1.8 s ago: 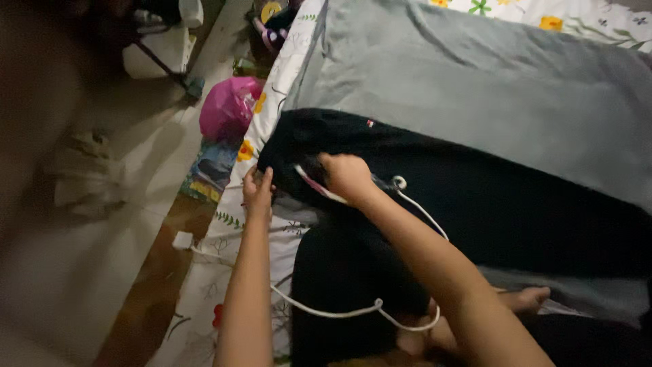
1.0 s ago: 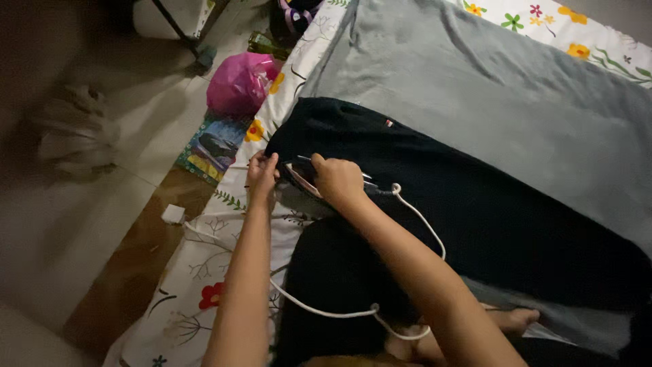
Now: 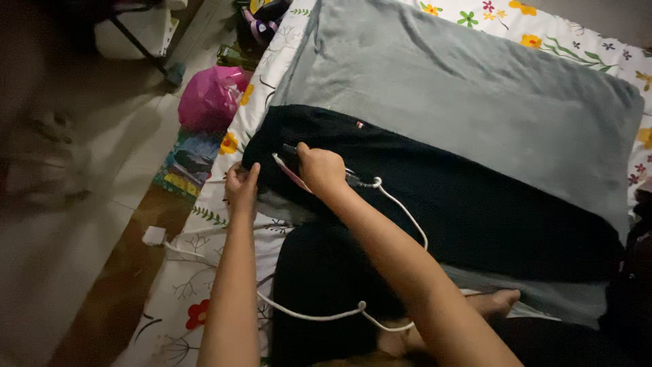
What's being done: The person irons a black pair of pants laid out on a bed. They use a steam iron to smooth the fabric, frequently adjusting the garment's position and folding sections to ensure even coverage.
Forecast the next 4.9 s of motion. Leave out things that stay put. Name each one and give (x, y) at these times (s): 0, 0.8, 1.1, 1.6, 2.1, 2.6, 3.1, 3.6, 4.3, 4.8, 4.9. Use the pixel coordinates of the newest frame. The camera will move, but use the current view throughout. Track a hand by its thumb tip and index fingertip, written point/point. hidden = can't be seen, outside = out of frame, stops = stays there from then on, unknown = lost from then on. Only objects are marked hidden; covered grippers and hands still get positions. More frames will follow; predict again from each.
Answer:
steam iron with white cord: (306, 169) (381, 193) (325, 159) (430, 201) (331, 137) (473, 196) (376, 139) (521, 206) (472, 176) (579, 241) (564, 230)
left hand: (256, 166)/(247, 161) (281, 177)/(251, 162) (284, 176)/(263, 158) (307, 155)/(302, 111) (309, 168)/(292, 113) (357, 181)/(348, 127) (355, 160)/(336, 120) (395, 176)/(389, 137) (416, 193)/(414, 156) (431, 198)/(427, 158) (432, 199)/(429, 159)
right hand: (305, 160)/(306, 155) (370, 196)/(383, 181) (322, 150)/(320, 140) (432, 198)/(432, 183) (319, 132)/(328, 123) (476, 193)/(478, 179) (373, 131)/(372, 125) (525, 202)/(530, 185) (474, 172)/(479, 162) (592, 229)/(606, 217) (568, 225)/(579, 209)

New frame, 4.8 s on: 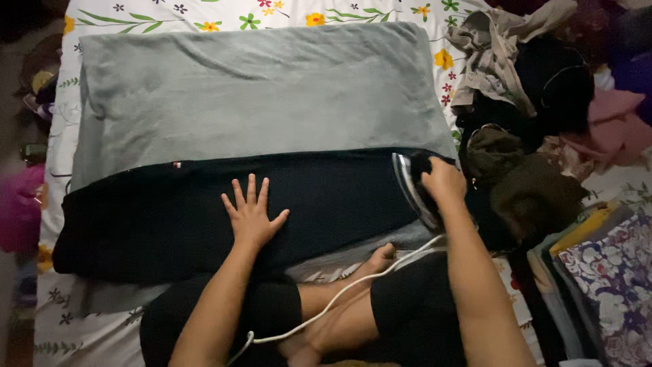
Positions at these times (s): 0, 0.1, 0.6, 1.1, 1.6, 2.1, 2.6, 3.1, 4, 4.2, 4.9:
steam iron with white cord: (420, 188) (402, 186) (391, 183) (379, 201) (379, 203) (424, 152) (255, 187) outside outside stops
left hand: (286, 213)/(264, 179) (287, 214)/(265, 181) (289, 222)/(267, 191) (264, 232)/(247, 195) (222, 251)/(195, 227) (373, 278)/(358, 245) outside outside (111, 260)/(84, 277) (110, 248)/(109, 264) (78, 245)/(91, 240)
right hand: (424, 173)/(431, 157) (404, 180)/(408, 161) (399, 176)/(399, 169) (381, 196)/(374, 179) (381, 197)/(380, 181) (447, 151)/(462, 139) (291, 153)/(278, 175) outside/(84, 365) (409, 179)/(413, 176) (433, 183)/(438, 187) (470, 170)/(470, 170)

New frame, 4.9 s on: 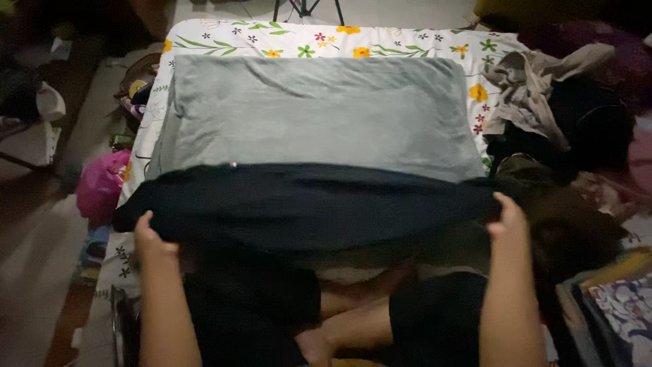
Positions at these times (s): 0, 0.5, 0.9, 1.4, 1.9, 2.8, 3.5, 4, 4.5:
black pants: (311, 206) (323, 172) (326, 170) (320, 169) (316, 168) (311, 184) (303, 178) (305, 179) (315, 185)
left hand: (148, 213)/(156, 213) (156, 148)/(167, 148) (190, 198)/(163, 207) (193, 165)/(174, 172) (183, 166)/(169, 172) (188, 217)/(150, 217) (302, 148)/(312, 140) (293, 141)/(289, 138) (334, 171)/(334, 150)
right hand: (498, 193)/(500, 195) (489, 134)/(481, 138) (459, 188)/(478, 189) (434, 177)/(465, 171) (447, 184)/(474, 189) (455, 194)/(473, 200) (410, 174)/(417, 157) (409, 175)/(415, 158) (400, 176)/(404, 157)

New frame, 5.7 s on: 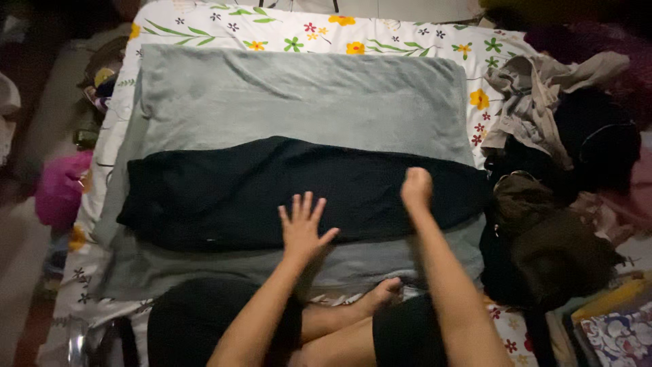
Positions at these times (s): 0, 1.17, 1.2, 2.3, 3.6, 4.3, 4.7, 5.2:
steam iron with white cord: (97, 344) (97, 344) (97, 344) (97, 344) (126, 330) (361, 190) (457, 193) (440, 191)
left hand: (335, 230)/(319, 198) (303, 188)/(296, 158) (307, 187)/(300, 155) (292, 226)/(280, 201) outside outside/(171, 362) (351, 254)/(346, 246) (345, 214)/(336, 179)
right hand: (412, 169)/(411, 171) (339, 193)/(340, 170) (336, 191)/(336, 169) (421, 214)/(430, 195) (131, 321)/(138, 313) (396, 174)/(398, 175) (465, 177)/(478, 162) (448, 179)/(460, 172)

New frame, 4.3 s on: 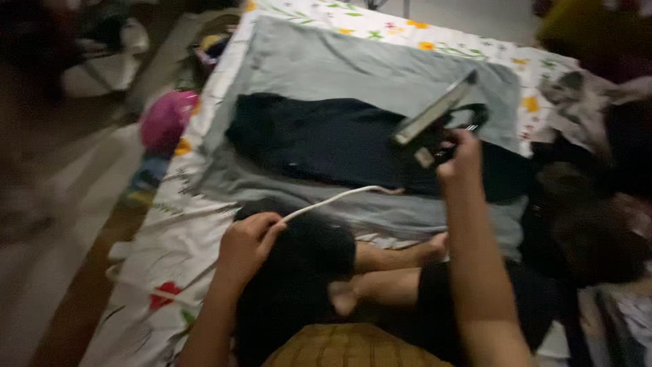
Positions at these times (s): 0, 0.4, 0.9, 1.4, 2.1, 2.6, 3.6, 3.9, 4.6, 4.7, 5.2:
steam iron with white cord: (438, 124) (493, 179) (474, 186) (473, 178) (467, 177) (469, 186) (405, 178) (441, 176) (382, 172) (399, 171) (416, 179)
left hand: (283, 225)/(279, 222) (406, 199)/(400, 196) (395, 182)/(392, 153) (396, 181)/(393, 153) (397, 181)/(394, 153) (397, 187)/(394, 158) (351, 185)/(332, 146) (351, 185)/(329, 147) stops
right hand: (459, 128)/(460, 129) (502, 167)/(514, 158) (485, 172)/(496, 169) (486, 163)/(495, 161) (479, 162)/(488, 160) (477, 173)/(487, 165) (415, 169)/(417, 158) (455, 163)/(461, 159) (390, 158)/(386, 144) (405, 160)/(402, 146) (420, 168)/(418, 155)

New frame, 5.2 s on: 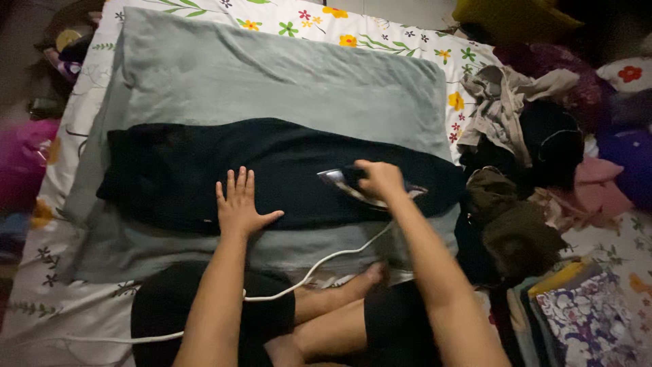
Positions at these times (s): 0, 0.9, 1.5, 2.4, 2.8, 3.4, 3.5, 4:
steam iron with white cord: (360, 188) (368, 174) (355, 161) (337, 204) (375, 205) (306, 213) (335, 212) (232, 208)
left hand: (281, 214)/(247, 170) (283, 216)/(248, 172) (284, 215)/(249, 171) (239, 218)/(221, 186) (232, 216)/(204, 183) (174, 205)/(144, 194) (163, 206)/(119, 208) (149, 209)/(137, 213)
right hand: (361, 183)/(358, 167) (373, 168)/(374, 149) (364, 153)/(364, 142) (344, 200)/(337, 183) (376, 202)/(371, 180) (311, 211)/(304, 195) (339, 210)/(331, 192) (233, 207)/(226, 191)

